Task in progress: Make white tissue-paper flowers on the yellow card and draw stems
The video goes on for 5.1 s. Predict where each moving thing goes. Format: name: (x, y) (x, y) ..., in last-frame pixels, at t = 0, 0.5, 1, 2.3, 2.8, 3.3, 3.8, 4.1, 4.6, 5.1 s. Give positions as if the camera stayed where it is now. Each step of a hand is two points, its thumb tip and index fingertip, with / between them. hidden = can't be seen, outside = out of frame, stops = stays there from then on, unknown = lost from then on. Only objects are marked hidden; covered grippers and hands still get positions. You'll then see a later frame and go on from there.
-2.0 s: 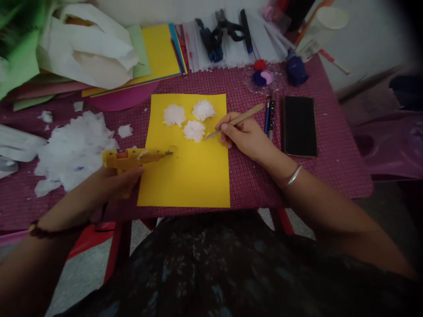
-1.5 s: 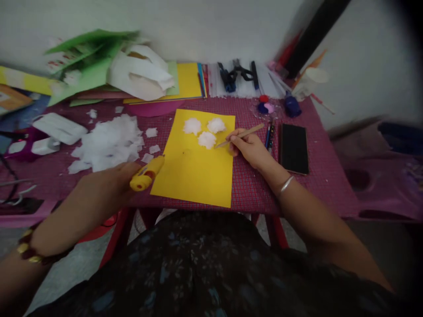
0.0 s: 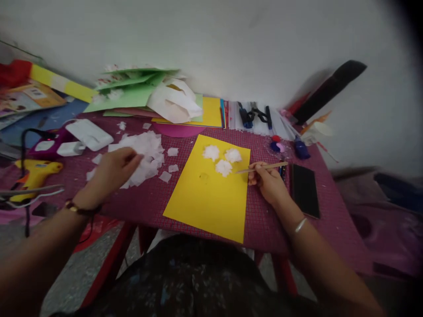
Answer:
pointed wooden stick: (262, 168) (266, 166) (267, 165) (265, 165) (264, 164) (270, 164) (238, 164) (236, 167) (232, 168) (232, 169)
small white tissue square: (172, 151) (174, 150) hidden (174, 168) (173, 164) (204, 151) (200, 163) stops
left hand: (141, 155)/(135, 165) (166, 149)/(172, 148) (175, 152)/(176, 154) (177, 168)/(166, 168) (178, 166)/(166, 165) (200, 151)/(199, 151) (197, 165)/(200, 156) (198, 163)/(197, 165) (198, 164)/(198, 167) (196, 165)/(198, 168)
right hand: (252, 165)/(250, 168) (257, 164)/(256, 168) (261, 160)/(261, 164) (253, 161)/(252, 164) (251, 160)/(251, 164) (259, 155)/(257, 163) (228, 158)/(224, 166) (226, 164)/(223, 170) stops

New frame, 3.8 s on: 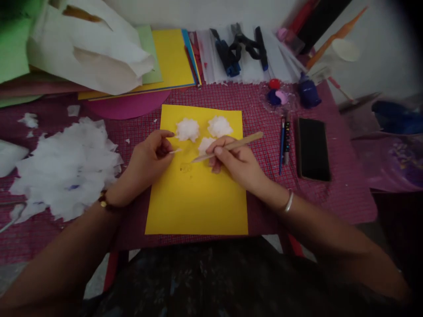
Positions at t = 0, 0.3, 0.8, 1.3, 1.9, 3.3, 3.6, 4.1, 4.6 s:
pointed wooden stick: (228, 147) (226, 151) (221, 152) (220, 152) (222, 151) (213, 142) (212, 142) (203, 130) (188, 125)
small white tissue square: (176, 151) (177, 152) (179, 153) (180, 153) (187, 160) stops
left hand: (173, 154)/(174, 140) (172, 152)/(172, 155) (173, 153)/(176, 155) (171, 155)/(176, 156) (183, 161)/(183, 163) (185, 163)/(186, 164) (184, 162)/(187, 161) stops
right hand: (210, 143)/(208, 151) (210, 151)/(208, 157) (210, 151)/(208, 154) (210, 150)/(210, 152) (209, 151)/(208, 149) (196, 139)/(199, 148) (195, 138)/(197, 149) (185, 135)/(191, 139) (182, 138)/(183, 146)

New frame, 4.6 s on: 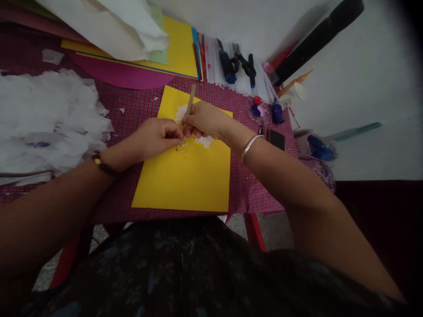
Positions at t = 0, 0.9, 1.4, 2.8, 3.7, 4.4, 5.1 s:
pointed wooden stick: (189, 110) (221, 127) (221, 129) (234, 131) (226, 129) (231, 128) (217, 133)
small white tissue square: hidden (121, 155) (120, 154) (186, 152) (194, 143) (194, 141) (187, 144)
left hand: (180, 142)/(179, 143) (107, 85)/(107, 80) (119, 156)/(117, 147) (180, 151)/(172, 155) (192, 138)/(190, 138) (190, 141)/(186, 144) (185, 142)/(181, 144)
right hand: (179, 122)/(181, 129) (207, 128)/(210, 131) (208, 128)/(209, 132) (224, 127)/(217, 133) (215, 124)/(208, 132) (222, 122)/(213, 131) (205, 129)/(202, 136)

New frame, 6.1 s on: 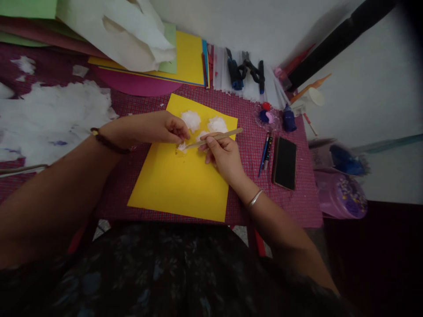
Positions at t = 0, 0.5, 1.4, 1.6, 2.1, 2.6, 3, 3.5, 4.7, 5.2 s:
pointed wooden stick: (214, 138) (217, 143) (221, 142) (222, 142) (223, 141) (221, 143) (217, 146) (216, 142) (209, 148) (210, 144)
small white tissue square: hidden hidden hidden (93, 127) (136, 154) (136, 150) (155, 132) (168, 131) (169, 134) (175, 146)
left hand: (180, 142)/(185, 142) (105, 140)/(106, 144) (94, 127)/(98, 132) (88, 118)/(92, 128) (123, 159)/(134, 160) (137, 152)/(129, 163) (157, 132)/(144, 140) (173, 136)/(167, 136) (168, 136)/(165, 130) (171, 146)/(168, 148)
right hand: (203, 133)/(201, 140) (204, 139)/(203, 145) (207, 139)/(207, 143) (208, 140)/(206, 144) (208, 137)/(208, 147) (207, 139)/(205, 145) (205, 142)/(200, 146) (204, 138)/(199, 141) (195, 147)/(191, 155) (197, 143)/(191, 147)

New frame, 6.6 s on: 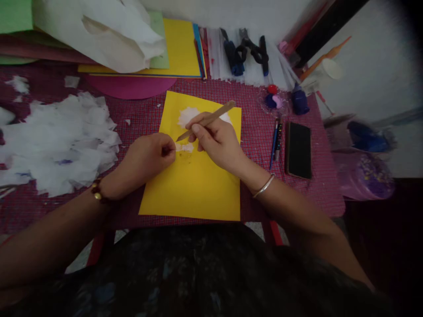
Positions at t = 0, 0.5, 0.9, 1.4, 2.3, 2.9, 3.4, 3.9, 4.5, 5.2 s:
pointed wooden stick: (206, 121) (198, 119) (191, 123) (193, 120) (207, 120) (220, 122) (227, 126) (231, 123) (219, 133) (218, 132)
small white tissue square: hidden hidden hidden hidden hidden (134, 161) (173, 163) (192, 157) (191, 155) (188, 152)
left hand: (170, 151)/(171, 155) (172, 153)/(174, 157) (172, 152)/(174, 156) (174, 149)/(176, 153) (170, 146)/(175, 145) (136, 164)/(133, 156) (172, 164)/(162, 164) (191, 156)/(183, 159) (188, 156)/(187, 149) (171, 129)/(165, 133)
right hand: (186, 121)/(183, 131) (182, 124)/(180, 133) (180, 131)/(176, 136) (183, 126)/(180, 131) (188, 119)/(191, 130) (203, 117)/(205, 131) (208, 123)/(209, 133) (212, 122)/(208, 130) (202, 136)/(201, 143) (201, 133)/(201, 139)

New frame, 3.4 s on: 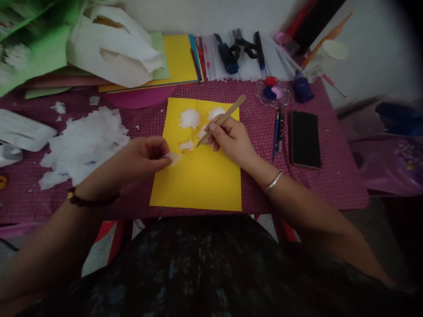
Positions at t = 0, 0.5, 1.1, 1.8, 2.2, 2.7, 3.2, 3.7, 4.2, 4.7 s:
pointed wooden stick: (221, 121) (224, 117) (214, 128) (214, 128) (214, 128) (218, 129) (218, 128) (226, 123) stops
small white tissue square: (174, 158) (192, 153) (191, 152) (188, 149) stops
left hand: (173, 160)/(165, 161) (191, 153)/(185, 156) (189, 153)/(187, 146) (171, 130)/(167, 134) (176, 150)/(179, 149) (187, 144)/(186, 149) (177, 134)/(180, 133) (108, 150)/(107, 152) (115, 142)/(113, 147) (109, 139)/(112, 145)
right hand: (203, 120)/(206, 130) (206, 119)/(205, 127) (199, 133)/(199, 139) (198, 130)/(199, 136) (196, 128)/(200, 135) (207, 125)/(209, 131) (206, 125)/(209, 132) (215, 115)/(218, 124) stops

